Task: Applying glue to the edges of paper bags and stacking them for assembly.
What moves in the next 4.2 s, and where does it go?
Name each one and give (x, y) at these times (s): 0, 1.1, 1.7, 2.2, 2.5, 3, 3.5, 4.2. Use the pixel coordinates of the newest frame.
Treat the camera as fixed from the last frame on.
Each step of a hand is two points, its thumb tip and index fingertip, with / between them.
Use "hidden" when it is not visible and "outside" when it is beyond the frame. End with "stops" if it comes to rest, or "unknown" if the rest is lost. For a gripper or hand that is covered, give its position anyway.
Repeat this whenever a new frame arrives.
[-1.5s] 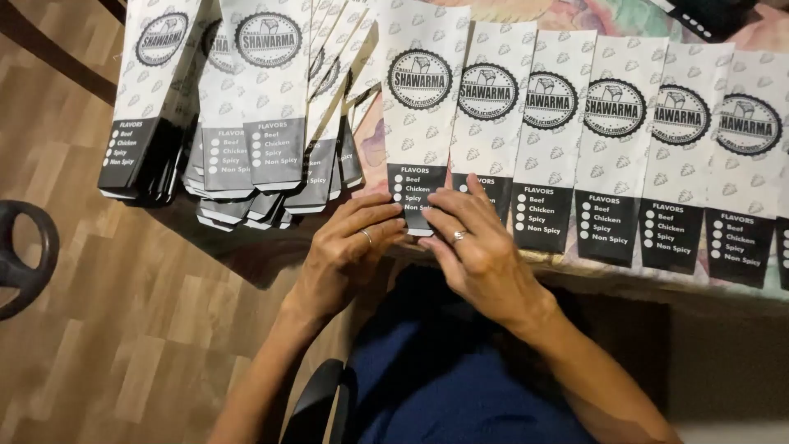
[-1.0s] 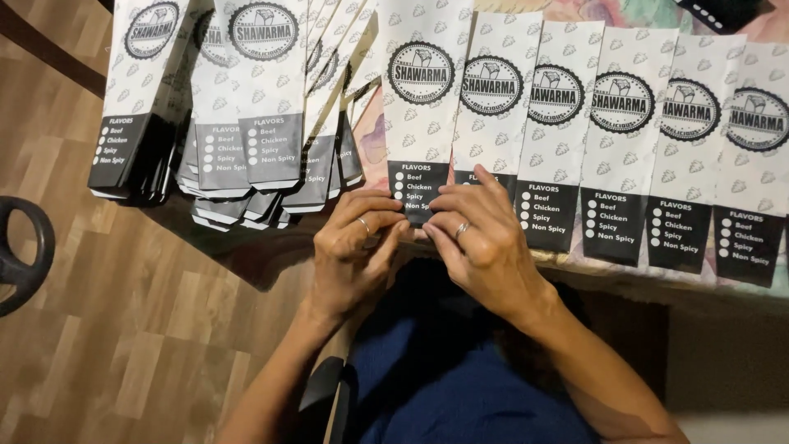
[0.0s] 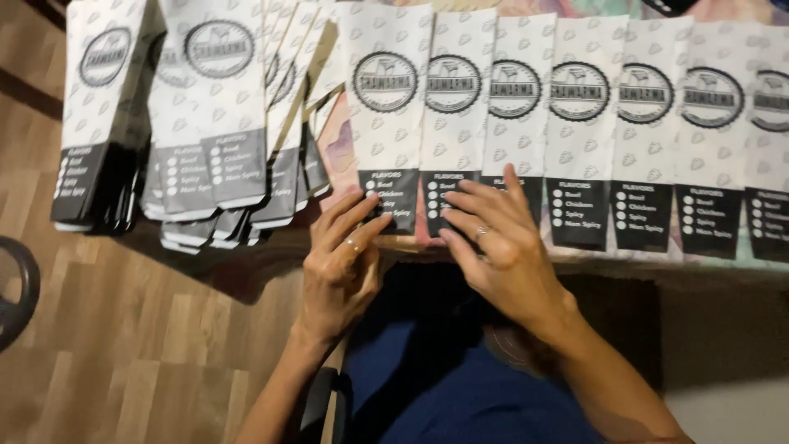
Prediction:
left hand: (368, 238)/(393, 217) (680, 255)/(701, 249) (745, 236)/(750, 231) (734, 264)/(743, 230) (728, 271)/(754, 229) (755, 253)/(765, 228) (729, 235)/(754, 234) (713, 232)/(766, 224)
right hand: (439, 228)/(442, 213) outside outside outside outside outside outside outside

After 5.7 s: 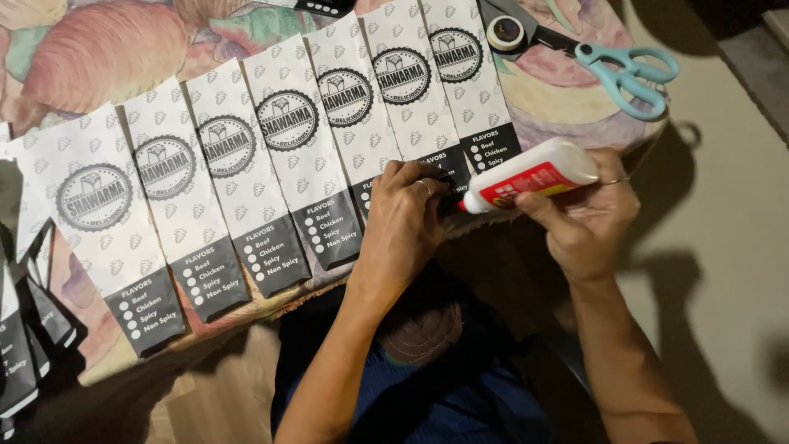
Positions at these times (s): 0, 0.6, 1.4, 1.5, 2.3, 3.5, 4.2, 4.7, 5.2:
white glue bottle: (529, 178) (580, 167) (458, 198) (475, 190) (507, 184) (427, 203) (440, 195) (342, 230) (354, 223)
left hand: (437, 192)/(450, 185) (408, 191)/(419, 177) (404, 249)/(387, 226) (401, 241)/(391, 222) (408, 245)/(390, 215) (331, 255)/(334, 241) (305, 262)/(333, 238) (287, 292)/(269, 271) (279, 292)/(270, 273)
right hand: (523, 188)/(564, 169) (575, 182)/(628, 166) (451, 216)/(487, 182) (468, 205)/(505, 173) (505, 197)/(549, 172) (420, 219)/(460, 192) (436, 210)/(478, 185) (341, 251)/(366, 210) (353, 242)/(380, 205)

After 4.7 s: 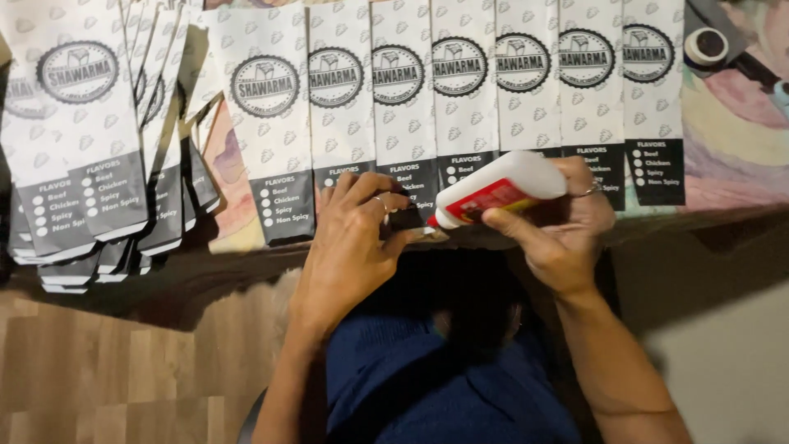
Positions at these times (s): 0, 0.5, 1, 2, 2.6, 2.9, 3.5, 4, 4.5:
white glue bottle: (499, 190) (511, 188) (467, 197) (408, 190) (442, 185) (403, 194) (405, 188) (308, 201) (367, 197)
left hand: (417, 232)/(407, 208) (411, 230)/(408, 209) (377, 214)/(402, 202) (331, 247)/(341, 208) (344, 227)/(342, 215) (314, 222)/(339, 209) (270, 232)/(269, 224) (265, 258)/(263, 226) (276, 236)/(268, 223)
right hand: (490, 210)/(533, 178) (500, 205)/(547, 178) (455, 218)/(497, 185) (397, 209)/(427, 173) (433, 205)/(475, 175) (392, 214)/(424, 179) (396, 206)/(439, 176) (300, 224)/(319, 182) (356, 218)/(389, 179)

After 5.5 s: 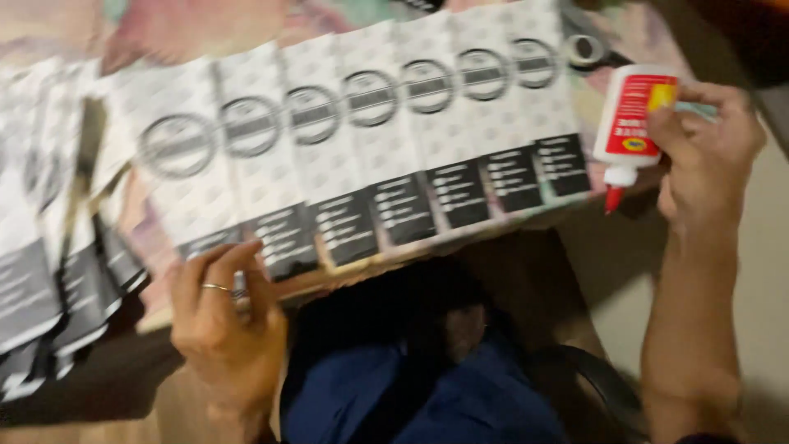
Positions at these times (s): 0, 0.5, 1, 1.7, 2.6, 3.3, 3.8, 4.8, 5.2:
white glue bottle: (635, 123) (649, 113) stops
left hand: (241, 257)/(253, 244) (569, 187)/(572, 177) (568, 192)/(567, 173) (560, 190)/(552, 190) (551, 190)/(553, 170) (552, 202)/(557, 183) (530, 208)/(524, 195) (508, 204)/(507, 197) (522, 202)/(510, 184)
right hand: (652, 109)/(684, 97) (598, 160)/(602, 155) (595, 180)/(595, 170) (591, 175)/(608, 176) (589, 163)/(601, 159) (618, 165)/(588, 151) (549, 202)/(547, 192) (541, 185)/(556, 177) (541, 183)/(551, 174)

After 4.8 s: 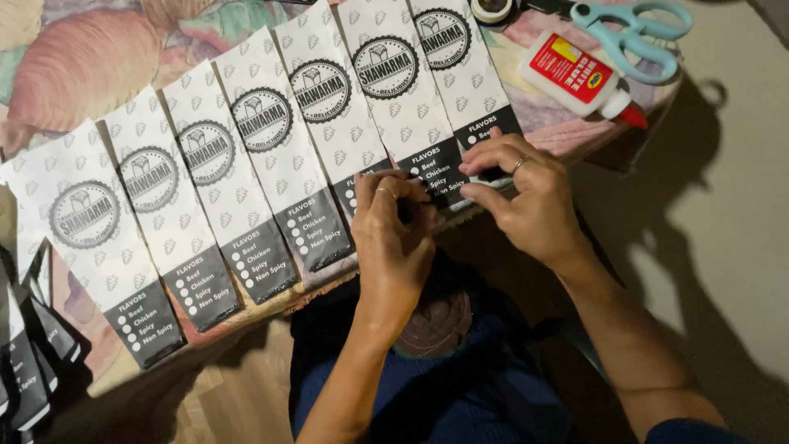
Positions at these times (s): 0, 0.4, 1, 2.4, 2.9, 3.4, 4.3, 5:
left hand: (427, 209)/(419, 205) (448, 201)/(425, 188) (434, 226)/(445, 205) (381, 230)/(360, 227) (408, 218)/(365, 213) (367, 235)/(368, 215) (326, 272)/(310, 263) (323, 260)/(315, 270)
right hand: (454, 186)/(468, 174) (454, 183)/(462, 172) (476, 170)/(450, 178) (394, 220)/(405, 209) (398, 213)/(393, 202) (397, 210)/(391, 203) (351, 261)/(339, 251) (344, 246)/(352, 250)

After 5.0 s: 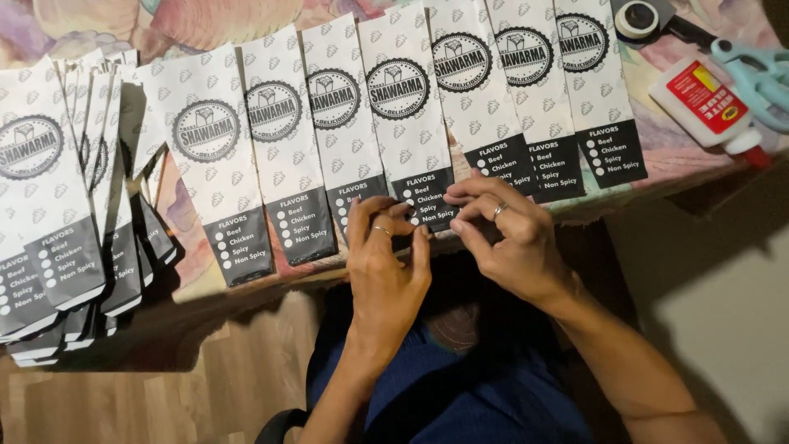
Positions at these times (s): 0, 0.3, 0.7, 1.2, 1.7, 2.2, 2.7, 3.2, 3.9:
light blue scissors: (737, 63) (737, 63) (737, 63) (737, 63) (737, 63) (737, 63) (737, 63) outside outside
left hand: (420, 227)/(413, 234) (417, 229)/(410, 230) (430, 212)/(412, 209) (406, 222)/(411, 209) (401, 227)/(413, 211) (409, 235)/(418, 215) (413, 235)/(417, 222) (404, 230)/(416, 215) (414, 227)/(416, 216)
right hand: (447, 217)/(456, 222) (437, 217)/(442, 198) (445, 215)/(441, 198) (478, 200)/(442, 190) outside outside (706, 58)/(721, 4) outside outside

